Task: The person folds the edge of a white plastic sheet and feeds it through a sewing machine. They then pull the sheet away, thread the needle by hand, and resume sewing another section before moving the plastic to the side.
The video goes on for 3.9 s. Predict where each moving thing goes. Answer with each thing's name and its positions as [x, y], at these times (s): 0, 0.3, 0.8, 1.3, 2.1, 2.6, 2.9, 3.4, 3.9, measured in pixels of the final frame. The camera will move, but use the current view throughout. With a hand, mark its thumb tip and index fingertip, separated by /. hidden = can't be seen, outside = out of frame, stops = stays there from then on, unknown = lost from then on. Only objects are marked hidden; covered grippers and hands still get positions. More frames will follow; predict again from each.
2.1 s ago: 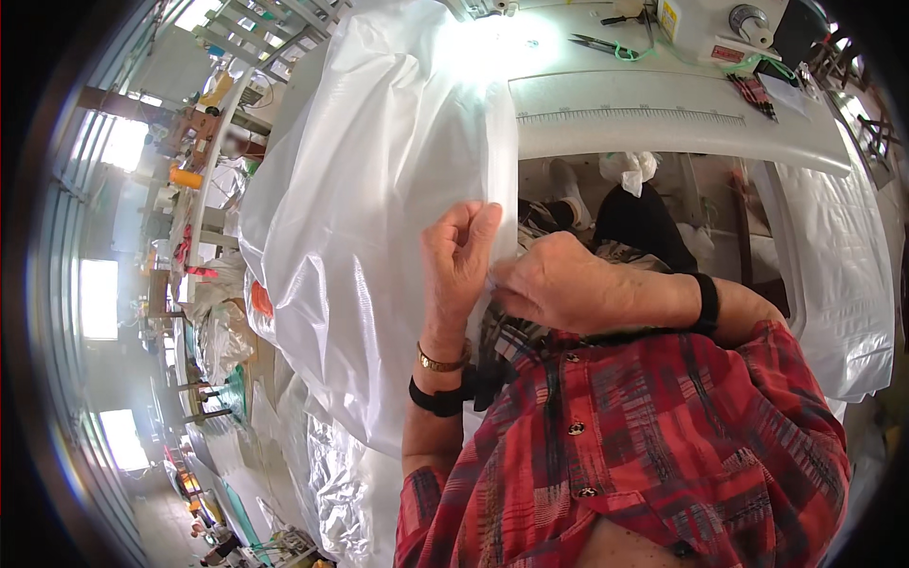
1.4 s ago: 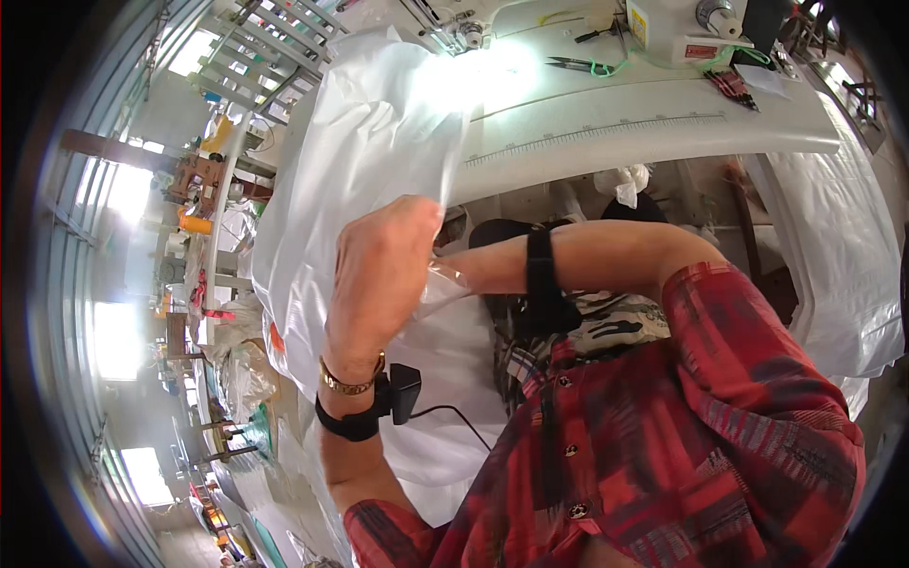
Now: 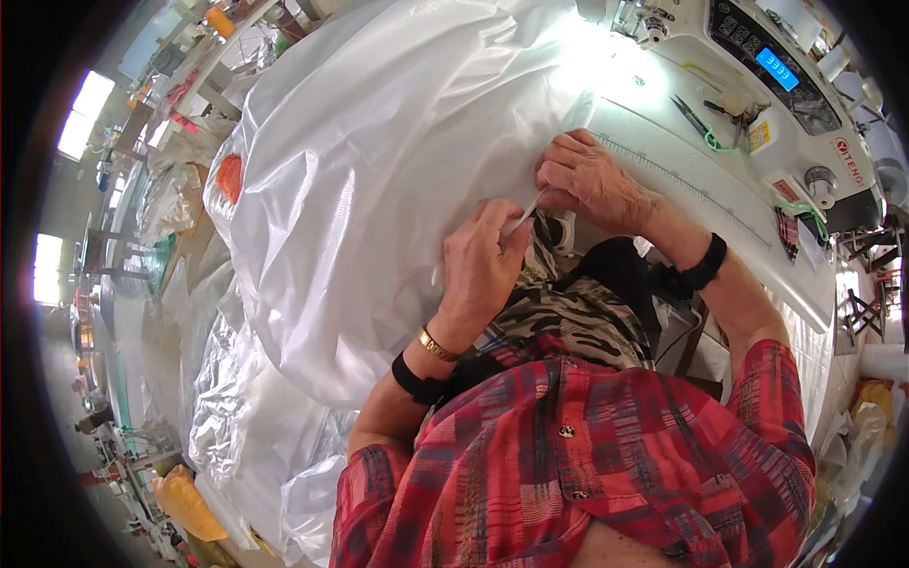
white plastic sheet: [384, 192] [381, 187] [383, 176] [384, 169] [427, 113] [411, 103] [409, 97] [401, 97] [414, 122]
left hand: [527, 224]/[516, 215] [512, 212]/[510, 208] [499, 209]/[502, 194] [513, 231]/[520, 213] [562, 198]/[555, 197] [580, 140]/[571, 139] [594, 110]/[589, 111] [608, 84]/[600, 68] [485, 237]/[473, 232]
right hand: [547, 203]/[550, 188] [552, 174]/[565, 158] [573, 131]/[583, 118] [590, 93]/[599, 81] [589, 106]/[607, 92] [589, 112]/[607, 98] [599, 109]/[607, 102] [614, 106]/[615, 91] [593, 103]/[610, 96]

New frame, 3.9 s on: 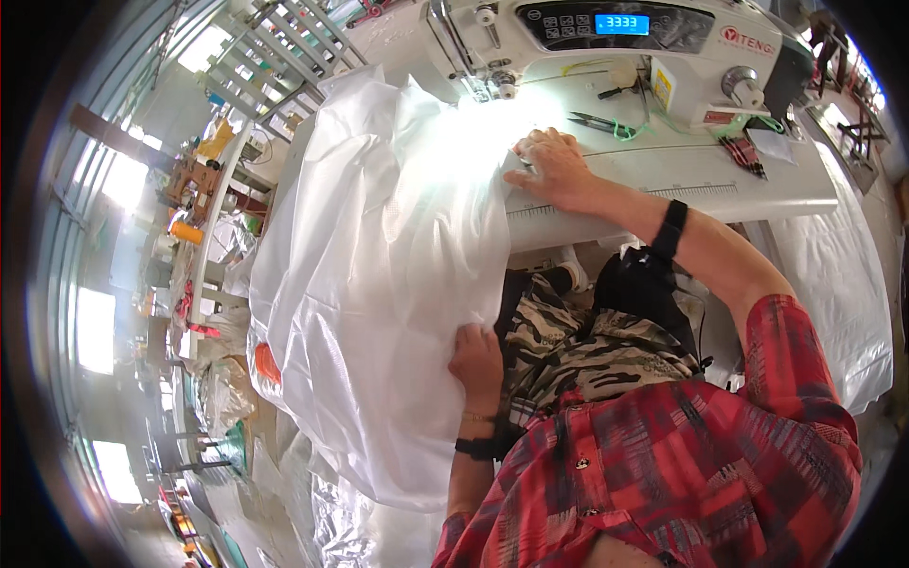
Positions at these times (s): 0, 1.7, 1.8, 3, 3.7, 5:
white plastic sheet: [384, 277] [368, 287] [368, 289] [372, 289] [367, 299] [377, 315]
left hand: [495, 331]/[482, 333] [502, 187]/[501, 190] [503, 188]/[503, 191] [482, 162]/[478, 170] [490, 227]/[486, 226] [501, 230]/[504, 220]
right hand: [507, 175]/[520, 154] [513, 185]/[510, 178] [513, 187]/[509, 181] [515, 195]/[516, 177] [510, 243]/[521, 239] [523, 195]/[508, 190]

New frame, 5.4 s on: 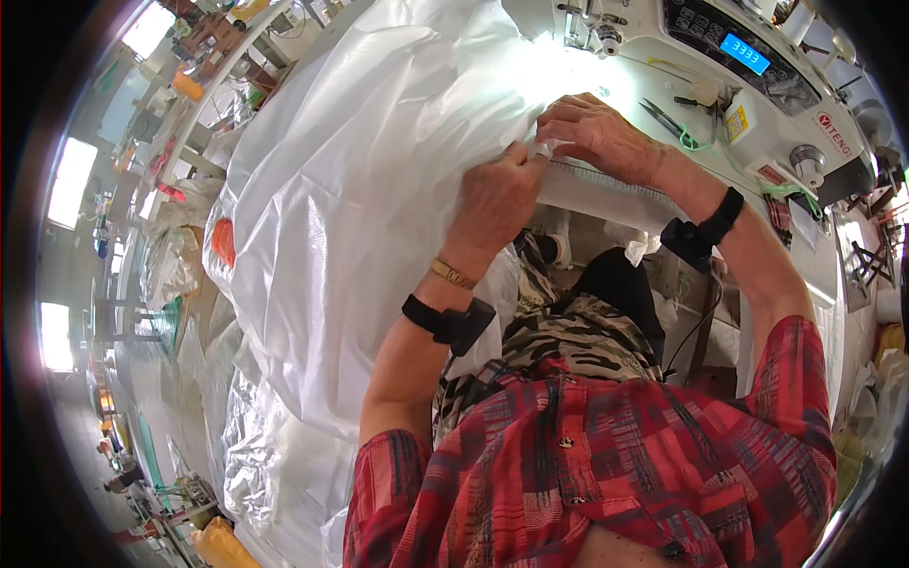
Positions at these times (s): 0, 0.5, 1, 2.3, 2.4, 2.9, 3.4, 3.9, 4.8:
white plastic sheet: [362, 213] [370, 204] [364, 207] [366, 217] [367, 218] [366, 209] [380, 197] [391, 158] [392, 139]
left hand: [534, 174]/[538, 168] [533, 175]/[542, 164] [554, 156]/[533, 164] [546, 179]/[553, 165] [548, 183]/[553, 172] [547, 187]/[554, 164] [554, 178]/[558, 170] [548, 182]/[552, 170] [546, 156]/[533, 161]
right hand: [559, 153]/[546, 139] [556, 152]/[550, 143] [558, 146]/[551, 127] [578, 154]/[566, 148] [576, 153]/[562, 147] [569, 166]/[553, 156] [577, 105]/[565, 106] [562, 107]/[559, 101] [559, 123]/[571, 106]

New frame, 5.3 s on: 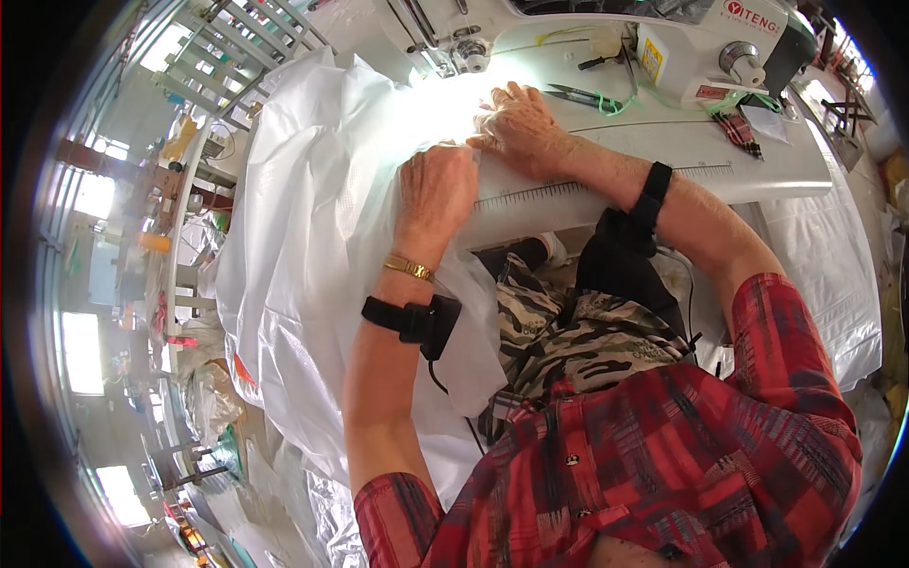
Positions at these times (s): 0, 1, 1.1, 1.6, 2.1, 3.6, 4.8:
white plastic sheet: [330, 248] [341, 250] [338, 253] [341, 265] [363, 263] [321, 249] [321, 247]
left hand: [464, 162]/[457, 173] [484, 189]/[480, 178] [486, 195]/[483, 177] [472, 205]/[476, 186] [543, 297]/[531, 274] [477, 194]/[473, 184] [475, 174]/[472, 178]
right hand: [474, 139]/[482, 118] [497, 163]/[487, 156] [501, 161]/[488, 151] [499, 167]/[485, 155] [495, 169]/[495, 158] [497, 172]/[493, 164] [494, 144]/[488, 140]

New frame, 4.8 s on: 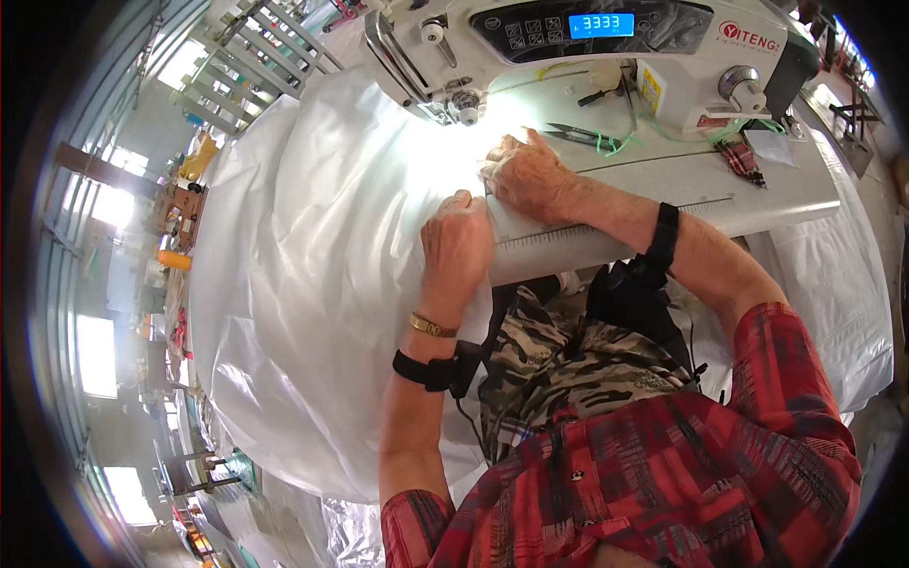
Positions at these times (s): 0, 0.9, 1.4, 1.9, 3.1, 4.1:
white plastic sheet: [334, 284] [326, 286] [320, 293] [322, 299] [322, 301] [322, 306]
left hand: [479, 215]/[476, 219] [478, 186]/[476, 177] [480, 183]/[478, 182] [488, 191]/[484, 179] [484, 183]/[482, 187] [480, 188]/[475, 190]
right hand: [499, 183]/[493, 177] [479, 124]/[490, 112] [483, 124]/[494, 113] [492, 123]/[504, 117] unknown

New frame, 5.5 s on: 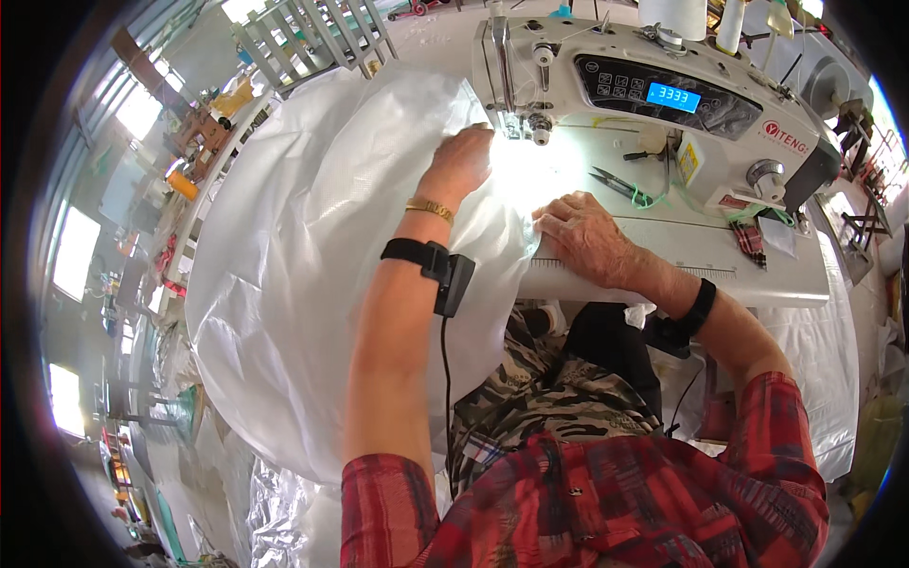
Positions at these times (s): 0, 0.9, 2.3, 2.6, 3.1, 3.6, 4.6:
white plastic sheet: [334, 270] [344, 254] [345, 204] [350, 199] [343, 199] [353, 205] [410, 214]
left hand: [477, 151]/[482, 145] [505, 185]/[482, 135] [474, 92]/[473, 95] [481, 104]/[478, 114] [434, 95]/[440, 96] [430, 170]/[431, 180] [576, 243]/[588, 233]
right hand: [551, 236]/[543, 225] [540, 268]/[536, 260] [508, 261]/[501, 260] [504, 262]/[498, 260] [504, 260]/[498, 262] [506, 251]/[499, 250] [567, 312]/[559, 325]

